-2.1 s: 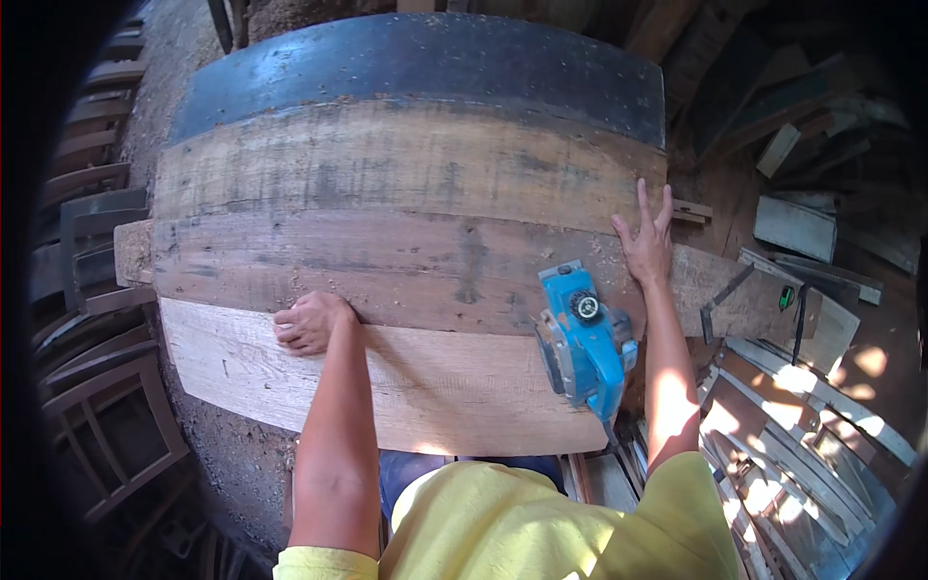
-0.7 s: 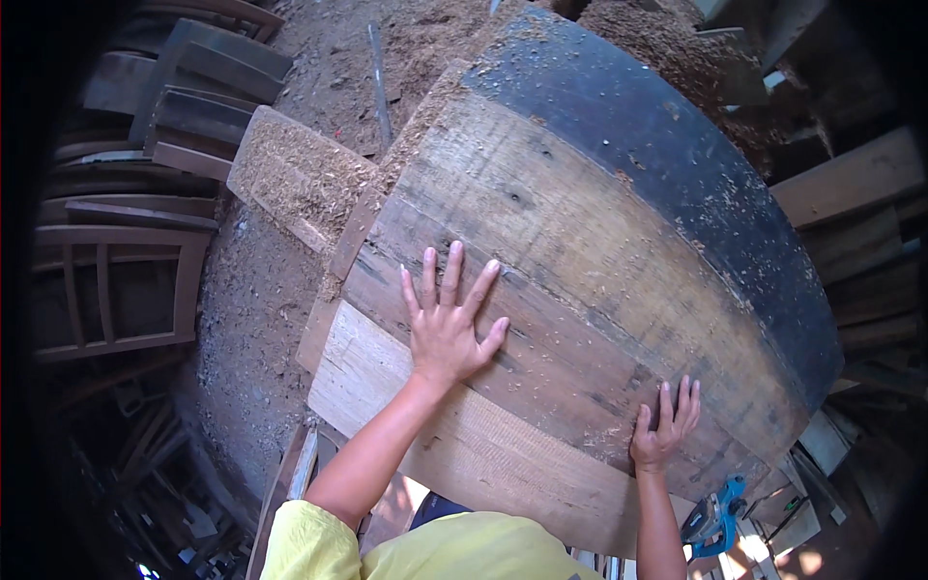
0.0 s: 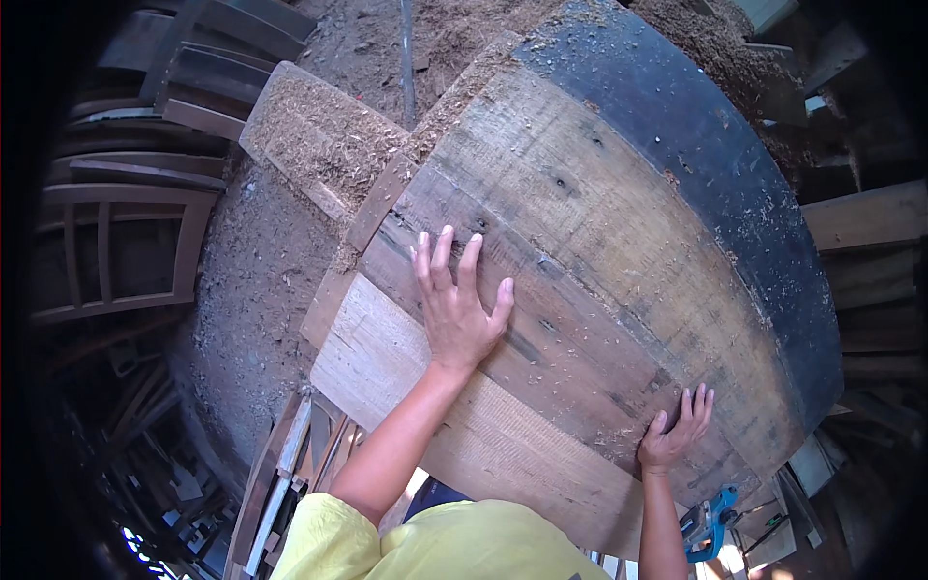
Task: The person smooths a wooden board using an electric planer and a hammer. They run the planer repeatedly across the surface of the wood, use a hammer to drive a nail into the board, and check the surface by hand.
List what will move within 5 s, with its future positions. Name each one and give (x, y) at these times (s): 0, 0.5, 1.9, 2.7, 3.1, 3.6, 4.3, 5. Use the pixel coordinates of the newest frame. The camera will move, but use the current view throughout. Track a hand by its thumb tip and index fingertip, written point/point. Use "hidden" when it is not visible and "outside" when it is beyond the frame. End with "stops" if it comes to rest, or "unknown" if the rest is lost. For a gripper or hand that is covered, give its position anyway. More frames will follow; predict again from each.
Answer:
blue electric planer: (708, 528) (708, 528) (708, 528) (704, 521) (706, 511) (766, 507) (754, 466) (772, 476)
left hand: (505, 281)/(477, 236) (505, 278)/(479, 228) (502, 263)/(510, 218) (714, 456)/(737, 436) (716, 457)/(739, 444) (717, 457)/(738, 446) (642, 430)/(633, 417) (635, 426)/(615, 418)
right hand: (664, 412)/(689, 389) (664, 412)/(689, 388) (662, 403)/(688, 385) (700, 528)/(717, 526) (691, 529)/(705, 513) (755, 522)/(768, 512) (756, 473)/(766, 455) (777, 489)/(786, 471)

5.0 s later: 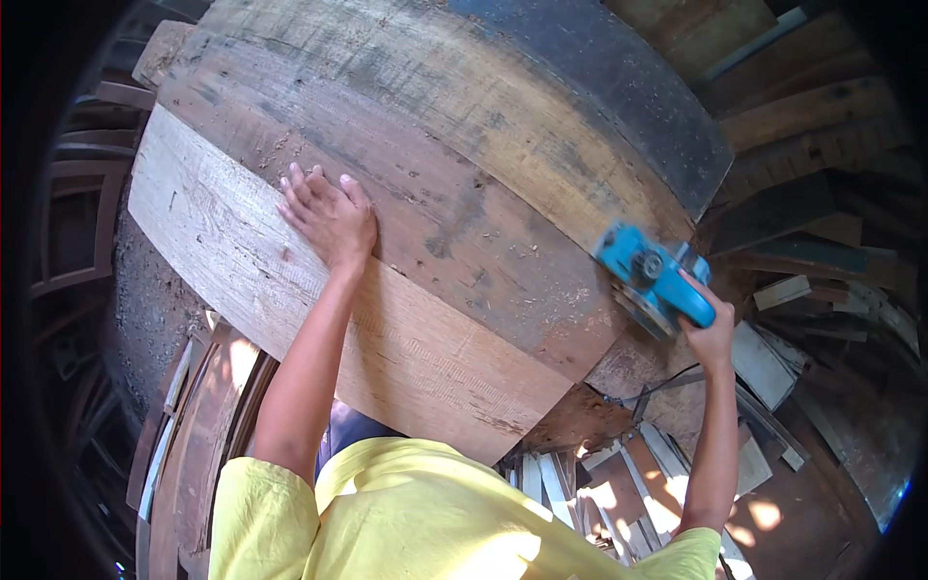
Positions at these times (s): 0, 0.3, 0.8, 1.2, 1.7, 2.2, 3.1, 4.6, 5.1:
blue electric planer: (652, 280) (517, 160) (635, 265) (605, 451) (387, 430) (243, 89) (175, 47) (183, 76) (172, 55)
left hand: (343, 179)/(313, 168) (342, 177)/(314, 166) (342, 172)/(314, 162) (346, 173)/(315, 161) (339, 258)/(326, 209) (201, 106)/(185, 93) (192, 120)/(182, 119) stops
right hand: (680, 312)/(677, 269) (535, 179)/(530, 136) (643, 279)/(644, 239) (617, 452)/(625, 442) (461, 447)/(503, 422) (359, 126)/(377, 72) (196, 27)/(210, 13) (269, 54)/(274, 33) (204, 27)/(213, 11)

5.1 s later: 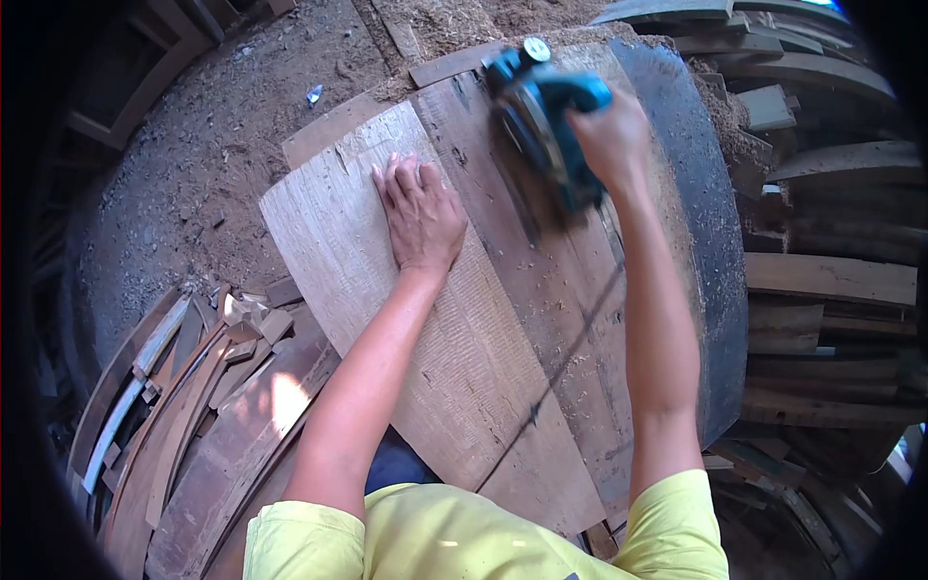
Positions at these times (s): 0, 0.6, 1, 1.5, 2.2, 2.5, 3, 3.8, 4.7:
blue electric planer: (545, 123) (594, 264) (616, 296) (498, 82) (563, 527) outside (509, 557) (665, 479) (568, 530)
left hand: (442, 187)/(425, 166) (440, 184)/(424, 164) (439, 182)/(425, 166) (424, 185)/(418, 173) (430, 158)/(429, 132) (498, 251)/(508, 217) (606, 413)/(623, 390) unknown
right hand: (569, 109)/(582, 92) (619, 289)/(631, 252) (635, 319)/(651, 293) (509, 63)/(524, 58) (558, 542)/(569, 536) outside (497, 566)/(509, 569) (668, 482)/(674, 481) (556, 544)/(560, 542)

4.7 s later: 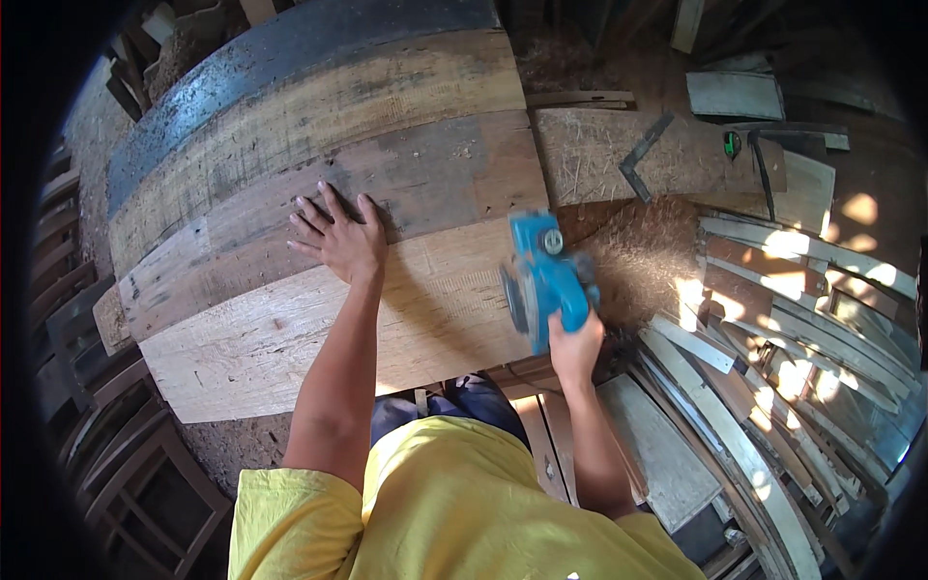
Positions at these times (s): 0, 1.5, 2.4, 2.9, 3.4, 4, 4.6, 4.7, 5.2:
blue electric planer: (548, 281) (515, 132) (477, 25) (478, 29) outside (527, 307) (557, 386) (558, 391) (577, 432)
wide four-plank wooden board: (287, 168) (287, 168) (287, 168) (287, 168) (287, 168) (287, 168) (287, 168) (287, 168) (313, 194)
left hand: (360, 196)/(320, 181) (361, 204)/(319, 189) (367, 208)/(325, 189) (369, 212)/(326, 194) (372, 212)/(329, 193) (366, 203)/(323, 187) (299, 86)/(277, 70) (296, 59)/(275, 43) (289, 27)/(272, 22)
right hand: (559, 310)/(565, 302) (522, 145)/(533, 136) (490, 14)/(498, 14) (493, 21)/(502, 14) outside (534, 343)/(551, 323) (556, 419)/(565, 409) (563, 424)/(573, 414) (585, 450)/(594, 439)

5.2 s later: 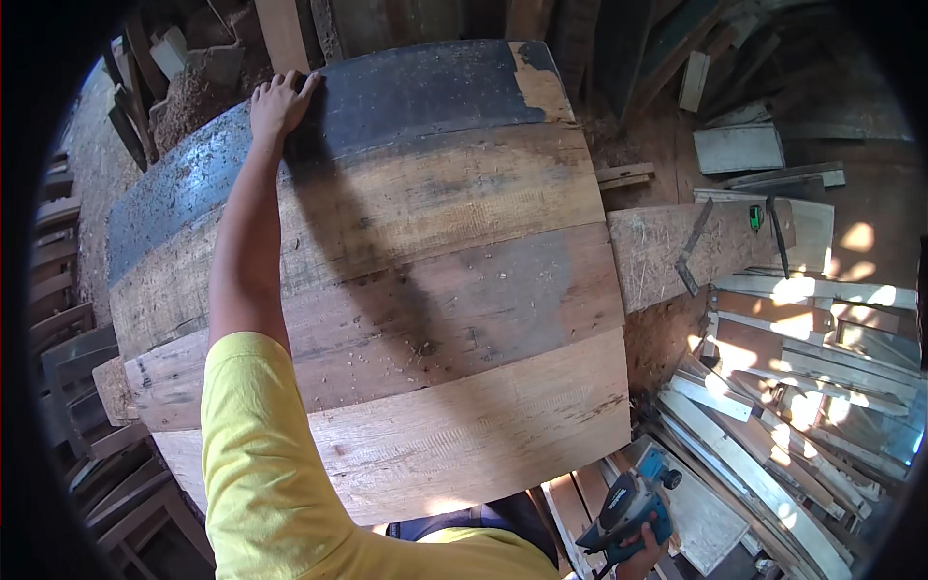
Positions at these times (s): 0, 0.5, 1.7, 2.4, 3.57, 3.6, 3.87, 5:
blue electric planer: (635, 507) (660, 459) (596, 491) (563, 303) (533, 256) (541, 285) (576, 482) (448, 76)
wide four-plank wooden board: (341, 283) (332, 288) (328, 308) stops
left hand: (314, 84)/(293, 75) (316, 78)/(294, 82) (287, 277)/(247, 259) (313, 279)/(267, 270) stops
right hand: (645, 522)/(650, 510) (662, 493)/(671, 479) (599, 520)/(611, 514) (578, 319)/(588, 282) (547, 255)/(558, 223) (554, 296)/(567, 257) (587, 507)/(596, 476) (455, 48)/(465, 42)

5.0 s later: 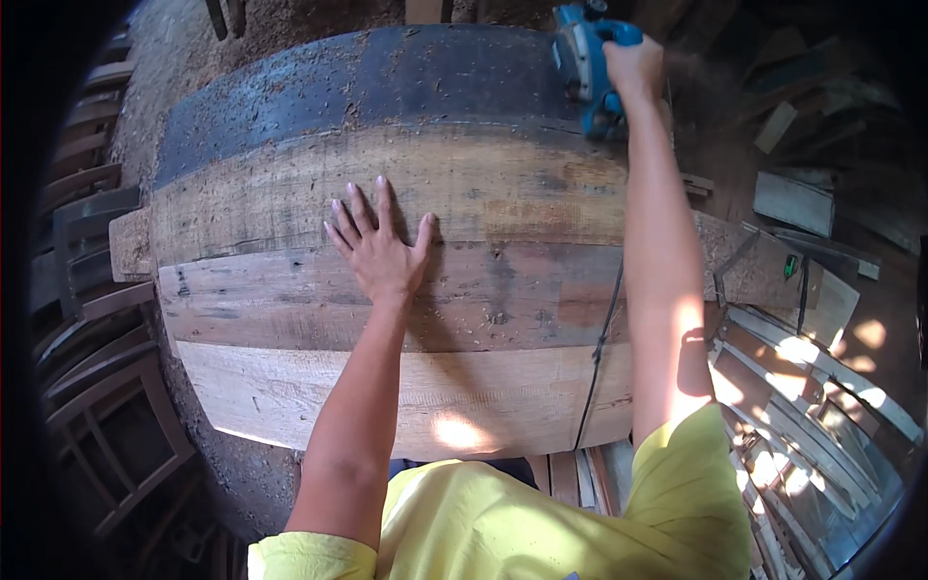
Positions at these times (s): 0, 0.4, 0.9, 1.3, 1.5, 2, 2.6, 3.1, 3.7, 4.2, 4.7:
blue electric planer: (592, 64) (597, 102) (537, 459) (542, 381) (550, 305) (549, 82) (545, 169) (503, 470) (497, 215) (516, 36) (489, 265)
left hand: (428, 215)/(379, 176) (428, 211)/(380, 172) (432, 204)/(383, 164) (431, 203)/(381, 164) (432, 206)/(383, 167) (435, 214)/(386, 174) (426, 205)/(378, 166) (430, 198)/(382, 158) (311, 262)/(281, 234) (305, 272)/(273, 244) (303, 260)/(271, 236)
right hand: (609, 43)/(616, 40) (603, 88)/(605, 100) (536, 489)/(554, 464) (546, 414)/(569, 382) (560, 337)/(579, 308) (570, 67)/(584, 58) (553, 163)/(568, 153) (499, 497)/(518, 473) (514, 221)/(533, 192) outside (502, 281)/(518, 260)

